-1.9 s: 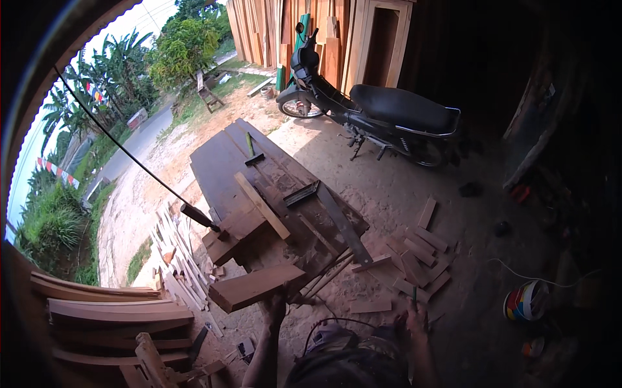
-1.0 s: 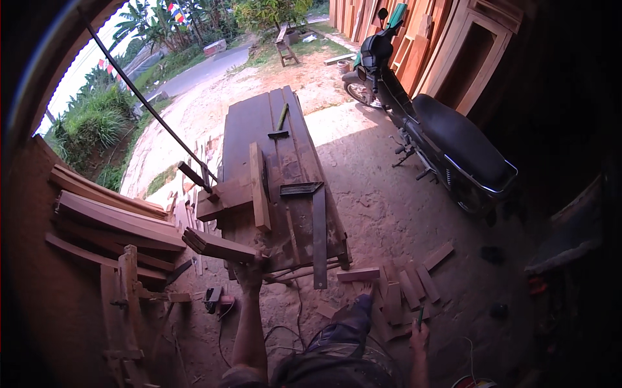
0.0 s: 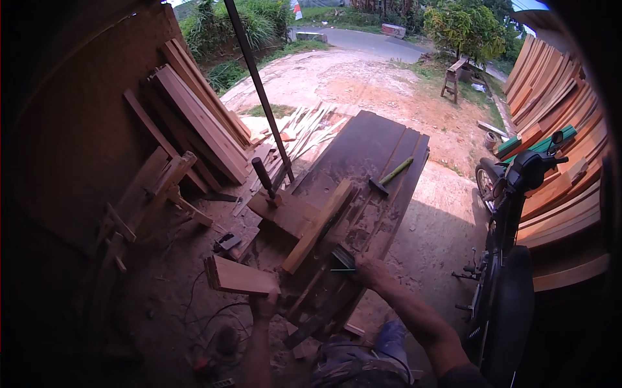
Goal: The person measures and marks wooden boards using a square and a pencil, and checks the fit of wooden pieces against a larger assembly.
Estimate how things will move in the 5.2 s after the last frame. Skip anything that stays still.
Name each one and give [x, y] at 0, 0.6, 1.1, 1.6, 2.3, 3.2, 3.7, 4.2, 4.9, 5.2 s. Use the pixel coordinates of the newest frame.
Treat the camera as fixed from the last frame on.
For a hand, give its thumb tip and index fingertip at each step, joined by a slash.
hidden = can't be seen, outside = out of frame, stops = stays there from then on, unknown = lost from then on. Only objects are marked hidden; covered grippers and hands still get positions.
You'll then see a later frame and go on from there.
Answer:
short pale wooden board: [242, 277] [280, 277] [287, 267] [293, 269] [293, 274] [303, 284] [324, 296] [331, 291] stops
metal try square: [328, 303] [438, 237] [406, 165] [378, 147] [374, 139] stops
green pencil: [342, 271] hidden hidden hidden [367, 218] [374, 215] stops
bar clamp with wooden handle: [266, 183] [266, 183] [266, 183] [266, 183] [266, 183] [266, 183] [265, 190] [264, 196] [265, 191] [265, 197]
left hand: [274, 289]/[269, 282] [316, 277]/[301, 271] [318, 266]/[309, 268] [319, 265]/[308, 266] [321, 262]/[309, 266] [330, 272]/[317, 279] [339, 300]/[347, 309] [299, 281]/[274, 278] stops
right hand: [351, 275]/[359, 263] [468, 231]/[472, 234] [438, 174]/[437, 178] [404, 144]/[406, 150] [382, 216]/[368, 209] [365, 206]/[351, 199] [246, 180]/[238, 168] [242, 192]/[235, 193] [243, 184]/[239, 195] [238, 183]/[228, 187]

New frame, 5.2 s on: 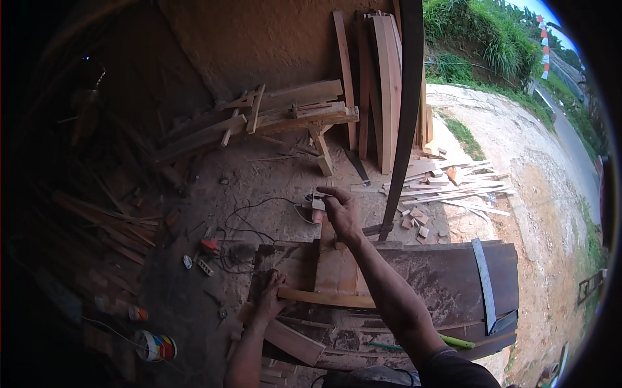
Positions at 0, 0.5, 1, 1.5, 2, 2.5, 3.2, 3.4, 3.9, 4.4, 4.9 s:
left hand: [294, 302]/[286, 278] [279, 282]/[279, 269] [287, 294]/[286, 281] [291, 299]/[290, 281] [293, 299]/[290, 280] [292, 299]/[289, 281] [292, 296]/[285, 279] [293, 294]/[286, 279] [292, 292]/[284, 276] [291, 294]/[283, 277] [277, 298]/[248, 283]
right hand: [327, 198]/[317, 192] [345, 245]/[357, 209] [407, 318]/[403, 292] [404, 308]/[402, 291] [404, 308]/[404, 295] [402, 307]/[404, 293] stops

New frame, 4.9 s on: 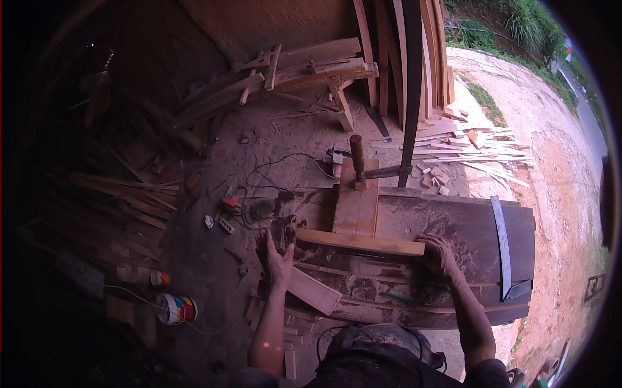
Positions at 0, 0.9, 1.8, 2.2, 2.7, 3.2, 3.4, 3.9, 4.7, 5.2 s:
short pale wooden board: [306, 288] [278, 253] [304, 258] [303, 259] [301, 266] [312, 264] stops
left hand: [296, 246]/[267, 231] [288, 257]/[266, 255] [332, 264]/[327, 260] [332, 264]/[327, 259] [330, 269]/[326, 264] [336, 272]/[333, 261] stops

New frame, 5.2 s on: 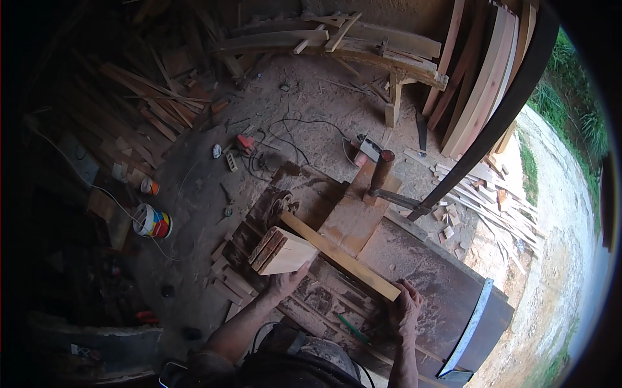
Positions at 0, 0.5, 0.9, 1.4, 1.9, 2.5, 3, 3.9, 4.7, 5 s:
short pale wooden board: [283, 253] [278, 253] [266, 246] [267, 246] [272, 242] [280, 257] [280, 251] [279, 243] [279, 244] [280, 252]
hammer with lime-green handle: hidden hidden [403, 336] [405, 326] [399, 330] [399, 331] [399, 332] [350, 304] [352, 317] [354, 324]
left hand: [305, 267]/[303, 259] [302, 265]/[300, 256] [289, 260]/[287, 252] [291, 260]/[290, 251] [295, 259]/[294, 249] [301, 267]/[307, 261] [303, 266]/[304, 258] [301, 258]/[299, 252] [302, 261]/[301, 252] [303, 267]/[305, 259]
right hand: [388, 300]/[396, 285] [396, 317]/[412, 299] [399, 343]/[400, 329] [398, 332]/[393, 320] [391, 336]/[392, 322] [388, 336]/[392, 322] [389, 335]/[389, 324] [345, 309]/[335, 287] [343, 323]/[336, 304] [345, 332]/[338, 313]

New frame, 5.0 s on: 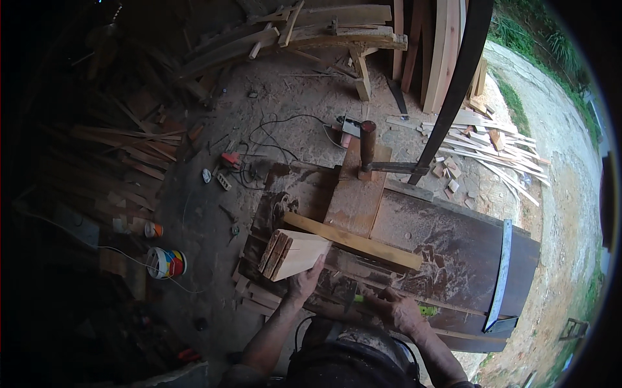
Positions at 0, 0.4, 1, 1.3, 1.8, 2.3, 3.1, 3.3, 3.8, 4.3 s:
short pale wooden board: [293, 254] [291, 253] [285, 248] [284, 248] [293, 256] [290, 254] [276, 259] stops
hammer with lime-green handle: [387, 304] [384, 297] [371, 288] [367, 289] [383, 304] stops
left hand: [320, 262]/[319, 254] [319, 258]/[316, 251] [314, 254]/[311, 248] [314, 255]/[312, 248] [318, 262]/[319, 253] [319, 260]/[314, 253] [279, 245]/[265, 239] [294, 232]/[292, 207] [299, 230]/[297, 214] [299, 232]/[297, 215]
right hand: [380, 314]/[368, 297] [376, 307]/[363, 288] [368, 291]/[353, 276] [362, 296]/[350, 284] [376, 315]/[364, 301] [375, 318]/[364, 302] [418, 269]/[418, 252] stops

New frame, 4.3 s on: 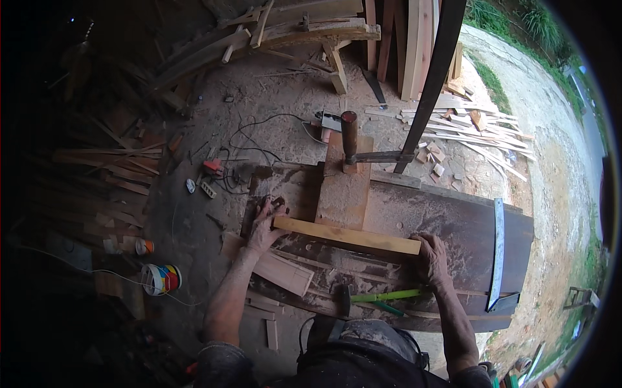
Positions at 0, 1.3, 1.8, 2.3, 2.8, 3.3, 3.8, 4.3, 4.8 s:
short pale wooden board: [269, 266] [269, 266] [264, 261] [257, 262] [267, 248] [279, 256] stops
left hand: [289, 232]/[285, 216] [274, 242]/[240, 233] [271, 252]/[243, 255] [251, 253]/[258, 248] [289, 253]/[270, 248] [312, 256]/[304, 249] stops

